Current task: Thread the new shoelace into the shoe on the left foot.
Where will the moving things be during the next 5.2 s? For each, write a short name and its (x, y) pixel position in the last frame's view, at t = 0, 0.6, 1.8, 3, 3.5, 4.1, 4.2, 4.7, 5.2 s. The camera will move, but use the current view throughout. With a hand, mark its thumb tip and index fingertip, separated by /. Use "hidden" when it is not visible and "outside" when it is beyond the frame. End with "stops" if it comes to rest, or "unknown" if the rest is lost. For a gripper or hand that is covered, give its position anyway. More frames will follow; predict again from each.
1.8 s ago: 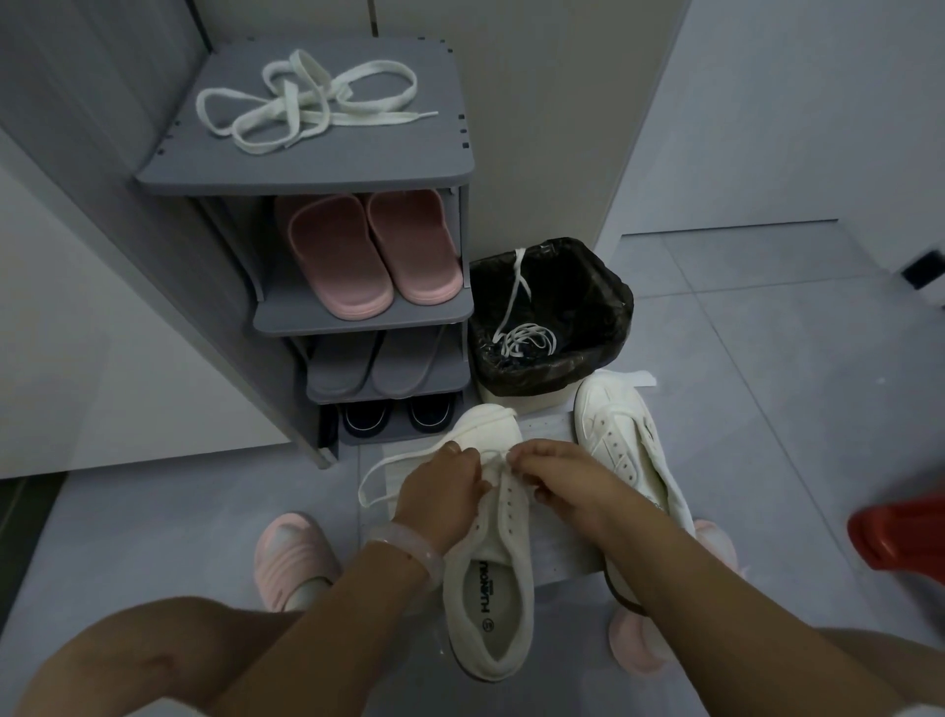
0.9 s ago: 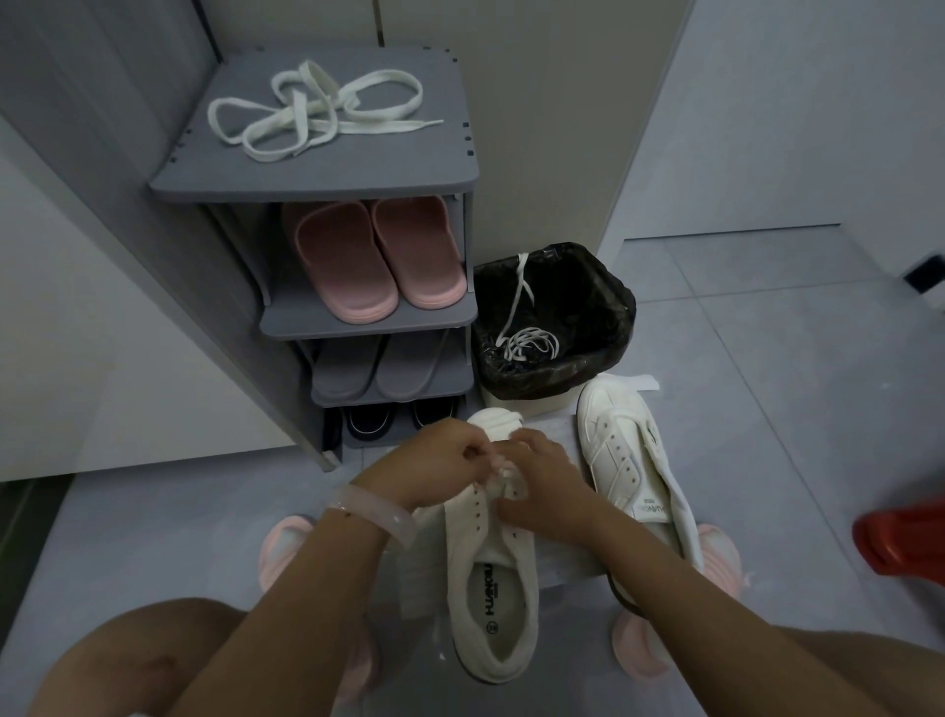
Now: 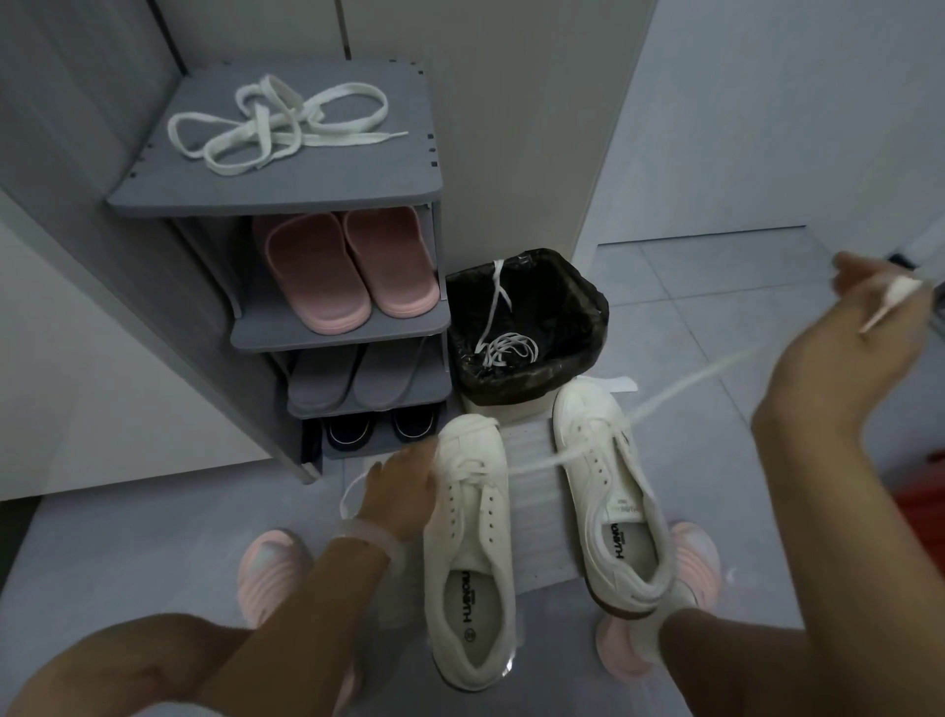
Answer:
white flat shoelace: (591, 444) (501, 474) (457, 475) (455, 474) (455, 482) (512, 442) (523, 448) (555, 477) (543, 483)
left hand: (429, 468)/(439, 438) (486, 412)/(486, 440) (432, 462)/(442, 465) (436, 474)/(433, 488) (454, 494)/(432, 511) (443, 496)/(423, 518) (447, 495)/(424, 521) (443, 498)/(426, 525) (450, 494)/(437, 521)
right hand: (882, 285)/(853, 271) (511, 385)/(484, 436) (473, 478)/(475, 483) (465, 482)/(449, 476) (464, 489)/(452, 477) (665, 315)/(673, 311) (686, 313)/(692, 303) (459, 474)/(463, 468) (644, 471)/(663, 479)

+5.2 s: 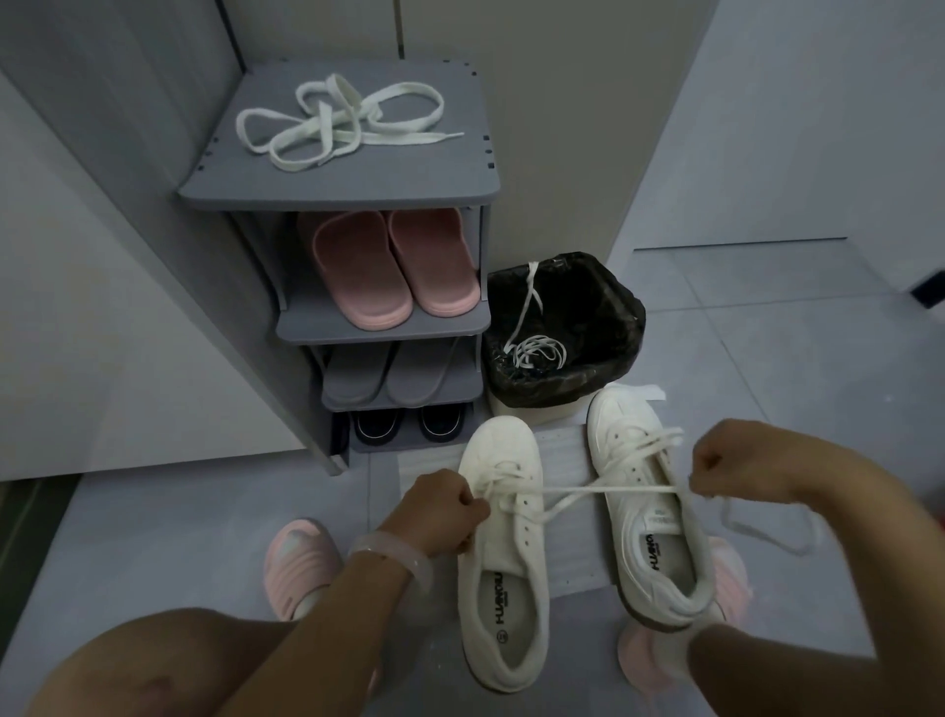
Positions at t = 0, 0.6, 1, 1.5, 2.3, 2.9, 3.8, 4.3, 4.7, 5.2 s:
white sneaker: (503, 553) (503, 554) (503, 552) (505, 556) (504, 554) (506, 574) (513, 571) (505, 553) stops
white flat shoelace: (583, 489) (500, 479) (498, 478) (507, 484) (538, 499) (578, 491) (583, 477) (520, 453) (515, 468) (530, 424)
left hand: (487, 496)/(474, 521) (479, 465)/(490, 473) (469, 465)/(466, 478) (509, 505)/(485, 518) (488, 481)/(486, 487) (553, 528)/(543, 529) (522, 505)/(529, 456) (494, 477)/(487, 507) (500, 480)/(512, 468) (510, 498)/(527, 494)
right hand: (690, 484)/(711, 493) (504, 478)/(508, 467) (519, 471)/(513, 472) (515, 484)/(520, 491) (564, 492)/(575, 516) (569, 425)/(586, 455) (597, 404)/(592, 434) (547, 483)/(532, 481) (548, 480)/(534, 484) (537, 488)/(534, 488)

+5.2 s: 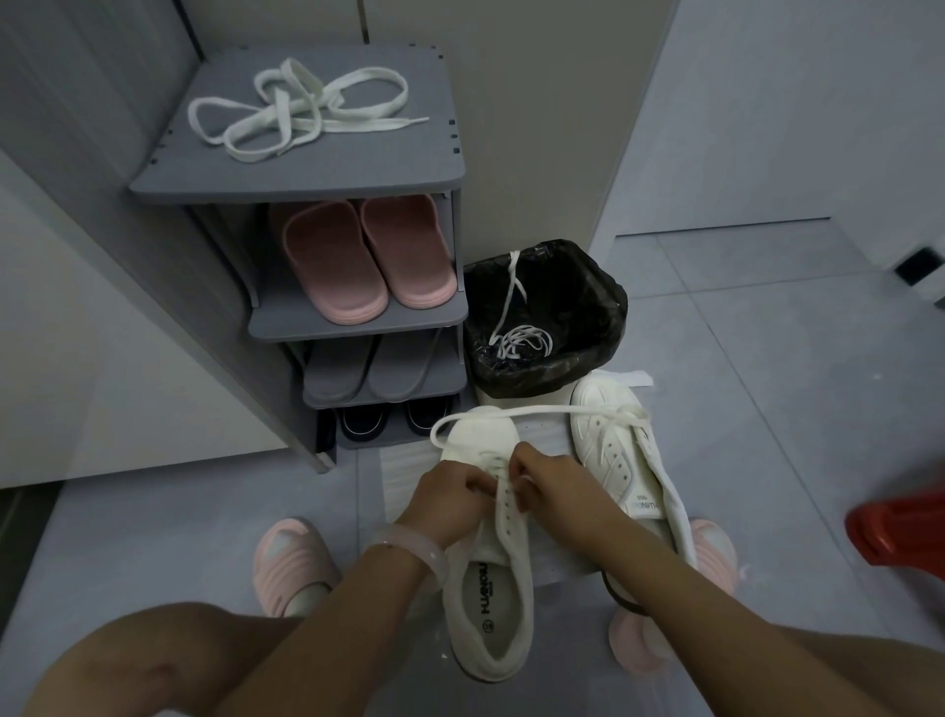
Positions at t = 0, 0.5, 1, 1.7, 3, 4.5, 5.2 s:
white flat shoelace: (509, 414) (509, 412) (471, 445) (519, 448) (461, 452) (490, 443) (591, 446)
left hand: (492, 489)/(509, 484) (509, 490)/(518, 488) (396, 333)/(403, 343) (482, 475)/(475, 483) (435, 362)/(422, 392) (489, 448)/(477, 471) (466, 438)/(454, 399)
right hand: (518, 477)/(514, 478) (506, 475)/(516, 477) (489, 504)/(490, 474) (554, 415)/(557, 417) (496, 480)/(491, 447) (482, 504)/(490, 445) (673, 322)/(661, 325)

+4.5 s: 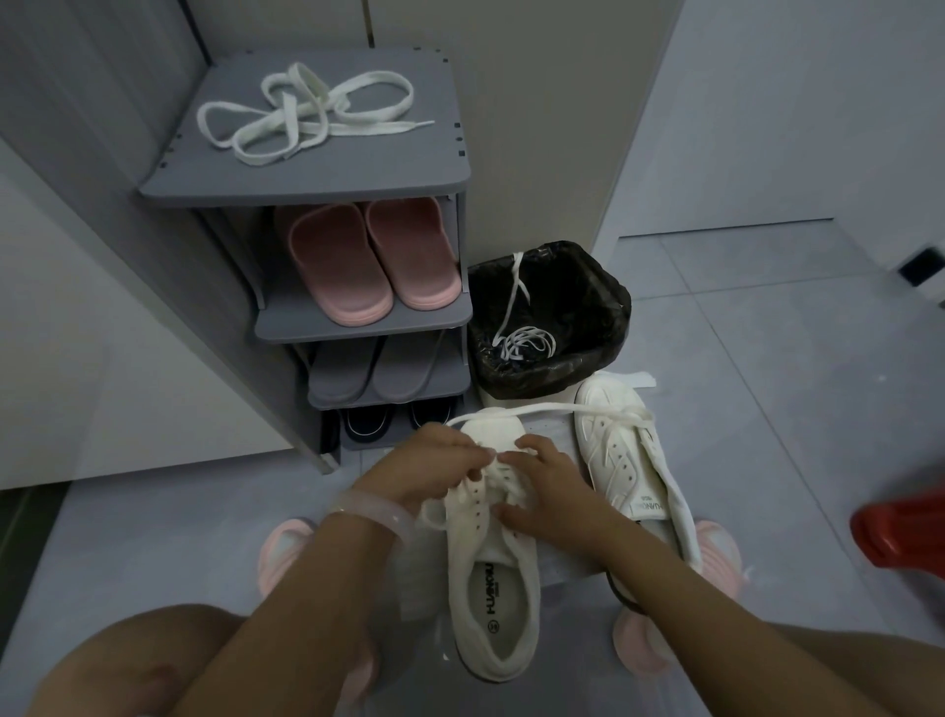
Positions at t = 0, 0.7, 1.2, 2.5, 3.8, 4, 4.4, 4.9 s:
white flat shoelace: (495, 444) (596, 447) (541, 400) (491, 407) (498, 452) (497, 455) (486, 462) (526, 492)
left hand: (493, 448)/(482, 472) (470, 439)/(458, 401) (468, 399)/(478, 404) (335, 297)/(354, 311) (465, 475)/(469, 486) (470, 483)/(466, 496) (482, 500)/(452, 507) (484, 499)/(465, 531)
right hand: (486, 505)/(494, 446) (677, 323)/(666, 326) (609, 417)/(643, 450) (541, 404)/(534, 415) (486, 491)/(470, 480) (481, 491)/(472, 480) (498, 476)/(492, 488) (542, 417)/(526, 420)

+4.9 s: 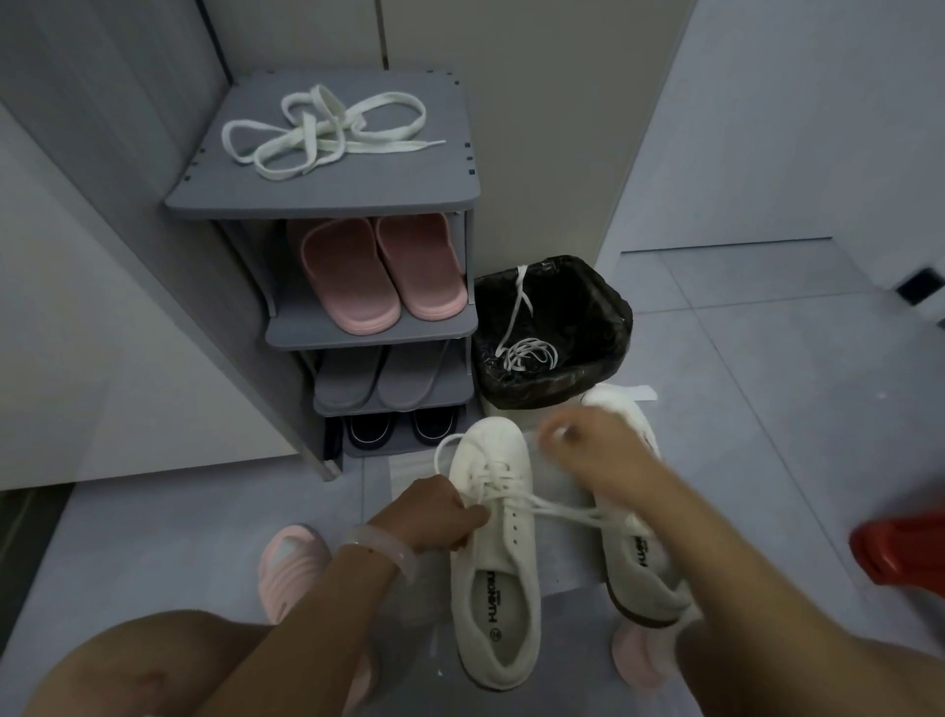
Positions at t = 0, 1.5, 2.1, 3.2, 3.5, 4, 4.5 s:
white flat shoelace: (529, 500) (560, 497) (564, 500) (509, 481) (508, 481) (494, 478) (497, 482)
left hand: (487, 506)/(468, 537) (557, 498)/(522, 506) (549, 504)/(540, 508) (495, 519)/(494, 531) (512, 522)/(519, 509) (466, 428)/(477, 437) (496, 504)/(477, 508)
right hand: (545, 426)/(530, 429) (619, 395)/(619, 392) (620, 401)/(620, 406) (518, 494)/(524, 492) (504, 511)/(518, 500) (499, 544)/(500, 483) (494, 552)/(490, 490)

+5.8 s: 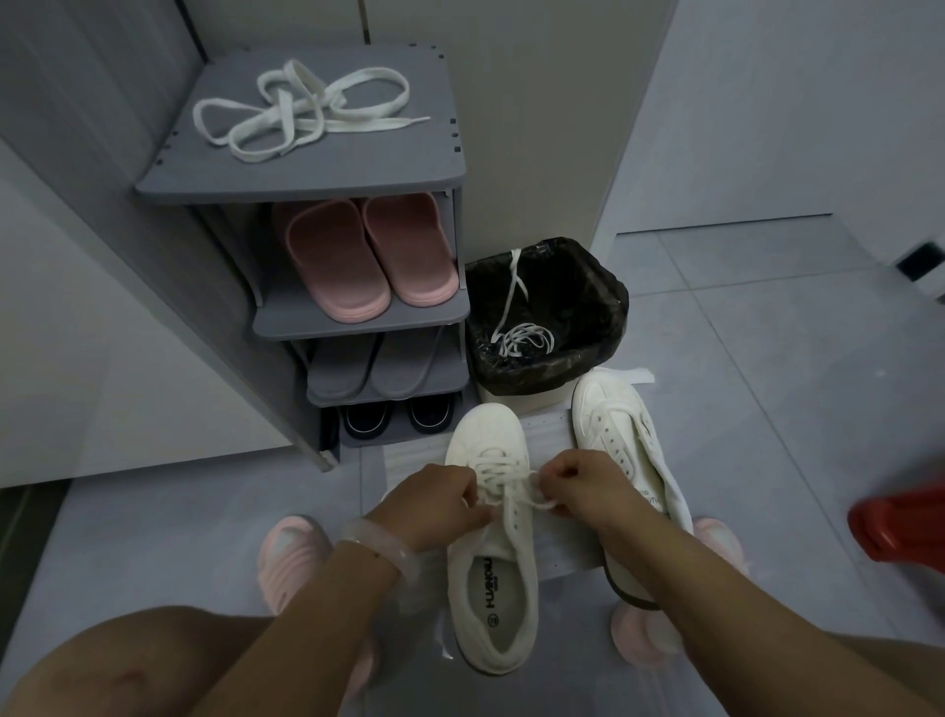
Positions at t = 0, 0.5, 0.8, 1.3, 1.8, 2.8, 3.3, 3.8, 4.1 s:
white flat shoelace: (505, 479) (511, 479) (516, 479) (470, 490) (463, 494) (488, 477) (508, 474) (512, 460) (516, 460)
left hand: (498, 504)/(473, 502) (500, 502)/(476, 508) (498, 499)/(477, 512) (495, 478)/(489, 495) (526, 460)/(535, 464) (475, 447)/(474, 447) (461, 483)/(461, 506) (460, 508)/(445, 536) (463, 505)/(458, 523)
right hand: (530, 475)/(534, 483) (536, 449)/(522, 441) (543, 453)/(539, 421) (491, 529)/(503, 435) (479, 490)/(475, 482) (471, 493)/(467, 476) (523, 403)/(518, 355) (569, 380)/(593, 325) (578, 371)/(582, 316)

